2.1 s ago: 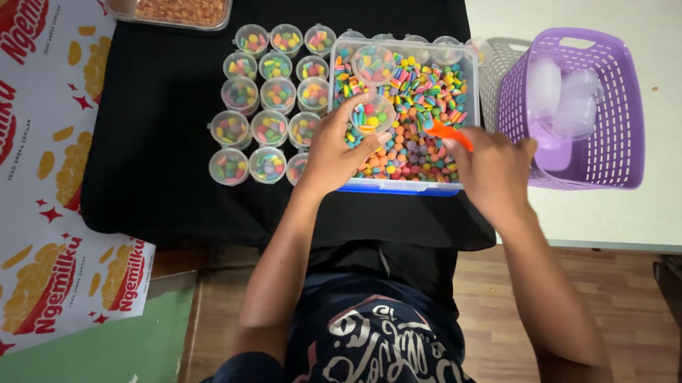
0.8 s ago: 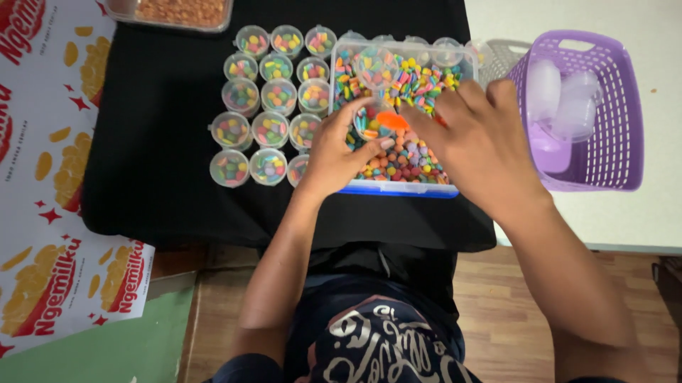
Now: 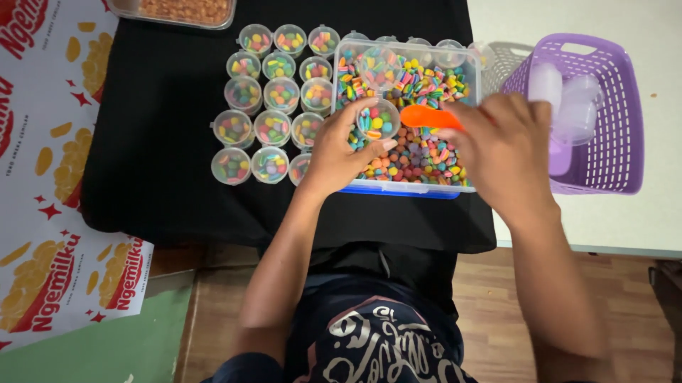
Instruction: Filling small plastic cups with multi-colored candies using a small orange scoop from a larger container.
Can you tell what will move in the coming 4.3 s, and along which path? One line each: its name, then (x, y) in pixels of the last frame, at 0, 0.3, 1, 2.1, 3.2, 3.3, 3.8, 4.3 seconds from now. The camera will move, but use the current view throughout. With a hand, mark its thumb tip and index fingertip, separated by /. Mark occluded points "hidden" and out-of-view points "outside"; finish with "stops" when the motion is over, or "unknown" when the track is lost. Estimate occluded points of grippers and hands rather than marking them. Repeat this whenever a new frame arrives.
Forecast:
small orange scoop: (429, 118) (453, 149) (453, 153) (468, 164) stops
small clear lidded cup: (377, 120) (380, 121) (383, 128) (401, 154) (396, 124) (395, 126) (391, 134) (390, 137)
left hand: (390, 140)/(377, 102) (395, 150)/(381, 103) (399, 155)/(388, 106) (408, 184)/(410, 131) (415, 152)/(408, 101) (416, 156)/(406, 96) (401, 161)/(410, 101) (398, 160)/(406, 106)
right hand: (448, 135)/(449, 108) (467, 150)/(474, 153) (472, 149)/(473, 154) (471, 151)/(490, 100) (395, 143)/(391, 122) (395, 147)/(395, 123) (394, 138)/(390, 126) (391, 135)/(386, 124)

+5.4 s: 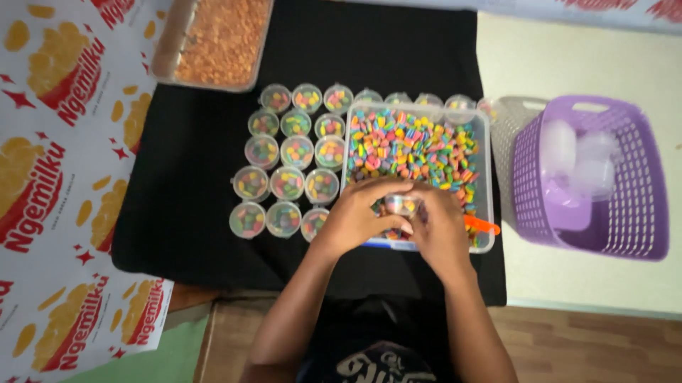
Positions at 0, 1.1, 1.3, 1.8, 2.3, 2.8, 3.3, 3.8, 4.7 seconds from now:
small clear lidded cup: (400, 204) (408, 223) (411, 220) (413, 220) (409, 221) (407, 227) (406, 231) (375, 199) (314, 108)
left hand: (410, 228)/(412, 185) (404, 228)/(409, 199) (403, 225)/(409, 196) (403, 221)/(412, 195) (405, 223)/(409, 197) (406, 228)/(408, 202) (416, 234)/(410, 203) (401, 200)/(394, 157) (347, 120)/(328, 97)
right hand: (411, 210)/(408, 194) (403, 220)/(408, 203) (408, 219)/(415, 202) (412, 216)/(414, 200) (402, 217)/(411, 200) (401, 220)/(412, 203) (404, 214)/(418, 209) (396, 215)/(415, 195) (397, 210)/(407, 196)

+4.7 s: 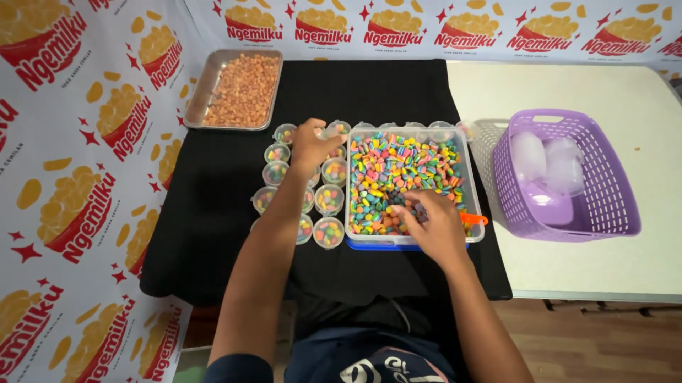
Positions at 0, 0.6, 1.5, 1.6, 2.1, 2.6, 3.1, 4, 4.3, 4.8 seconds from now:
small clear lidded cup: hidden hidden hidden hidden hidden hidden (417, 205) (399, 201) stops
left hand: (346, 144)/(329, 129) (332, 134)/(320, 133) (402, 180)/(401, 170) (400, 182)/(399, 171) (398, 186)/(393, 179) (397, 186)/(393, 177) (424, 253)/(419, 198) (415, 220)/(397, 183) stops
right hand: (394, 209)/(402, 195) (394, 209)/(402, 197) (543, 171)/(556, 158) (538, 179)/(549, 161) (557, 166)/(542, 168) (578, 174)/(557, 174) (414, 229)/(408, 218) (417, 207)/(417, 209) stops

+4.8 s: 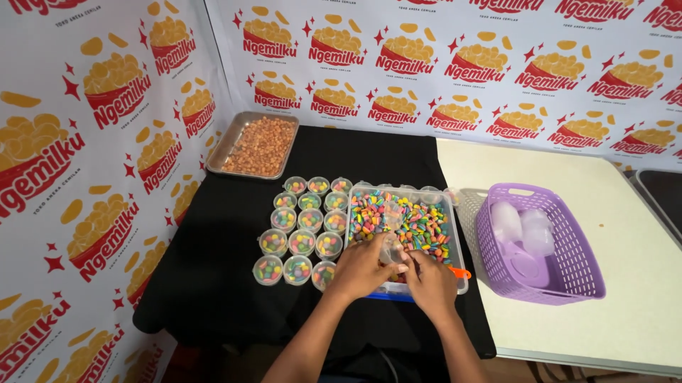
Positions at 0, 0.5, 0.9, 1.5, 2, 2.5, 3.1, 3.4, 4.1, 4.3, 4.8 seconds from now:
small orange scoop: (458, 272) (458, 272) (458, 272) (458, 272) (458, 272) (440, 267) (436, 257) (420, 242) (416, 254) (414, 256) (393, 259)
small clear lidded cup: (391, 250) (391, 251) (392, 252) (392, 252) (391, 255) (386, 249) (380, 238) (373, 233) (368, 230) stops
left hand: (405, 266)/(392, 233) (398, 271)/(389, 236) (398, 272)/(390, 237) (407, 278)/(393, 240) (400, 281)/(393, 240) (397, 270)/(386, 235) (396, 254)/(378, 225) (390, 246)/(372, 218) (387, 241)/(360, 211) (385, 242)/(360, 219) (383, 242)/(359, 218)
right hand: (406, 260)/(407, 259) (407, 263)/(407, 259) (406, 264)/(407, 259) (406, 262)/(409, 258) (406, 263)/(409, 263) (445, 266)/(449, 259) (448, 267)/(452, 266) (429, 251)/(428, 250) (423, 263)/(420, 248) (424, 265)/(417, 251) (403, 265)/(398, 253)

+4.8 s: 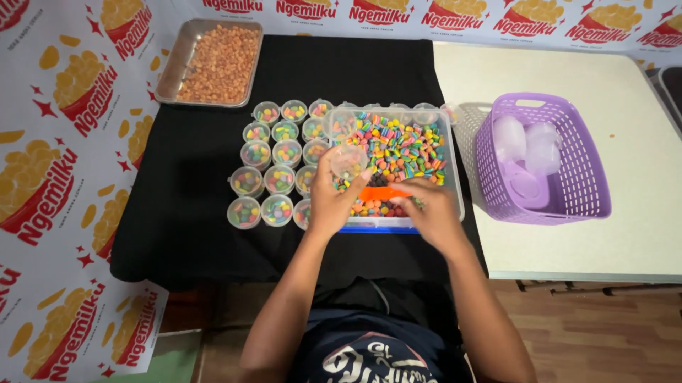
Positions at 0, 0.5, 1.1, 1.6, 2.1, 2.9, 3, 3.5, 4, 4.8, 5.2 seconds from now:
small orange scoop: (383, 194) (373, 199) (378, 194) (419, 174) (386, 173) (402, 155) (409, 157) (393, 193) (376, 194) stops
small clear lidded cup: (347, 162) (350, 163) (352, 162) (356, 166) (364, 173) (365, 172) (366, 173) (358, 166) stops
left hand: (370, 174)/(342, 147) (370, 176)/(343, 146) (373, 176)/(346, 145) (379, 182)/(353, 148) (385, 195)/(364, 156) (385, 193)/(364, 157) (384, 193)/(365, 156) (380, 181)/(356, 148) (382, 182)/(358, 149) (374, 180)/(354, 149) (381, 182)/(357, 150)
right hand: (395, 197)/(388, 185) (377, 204)/(370, 192) (377, 200)/(373, 189) (428, 179)/(428, 171) (399, 171)/(397, 167) (416, 154)/(416, 150) (429, 157)/(425, 153) (404, 195)/(396, 187) (391, 193)/(377, 193) (385, 204)/(364, 207) (390, 201)/(379, 193)

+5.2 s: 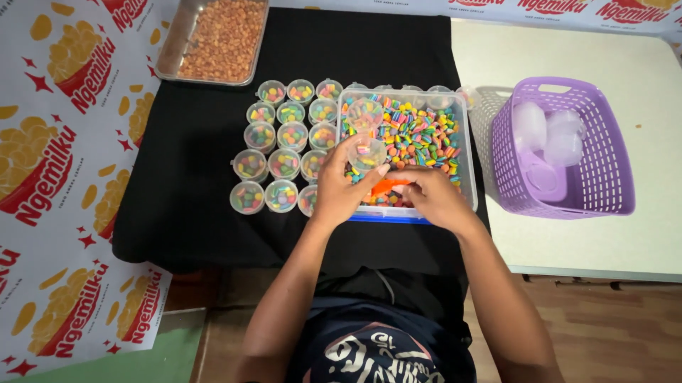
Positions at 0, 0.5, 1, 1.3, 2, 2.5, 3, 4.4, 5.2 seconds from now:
small orange scoop: (389, 184) (427, 170) (391, 149) (379, 151) (369, 155) (365, 154) (375, 138) (407, 167) (403, 172)
right hand: (398, 189)/(388, 180) (446, 174)/(434, 158) (399, 149)/(388, 133) (389, 154)/(370, 138) (388, 146)/(371, 143) (381, 147)/(365, 146) (401, 139)/(377, 130) (415, 176)/(407, 160) (408, 176)/(400, 164)

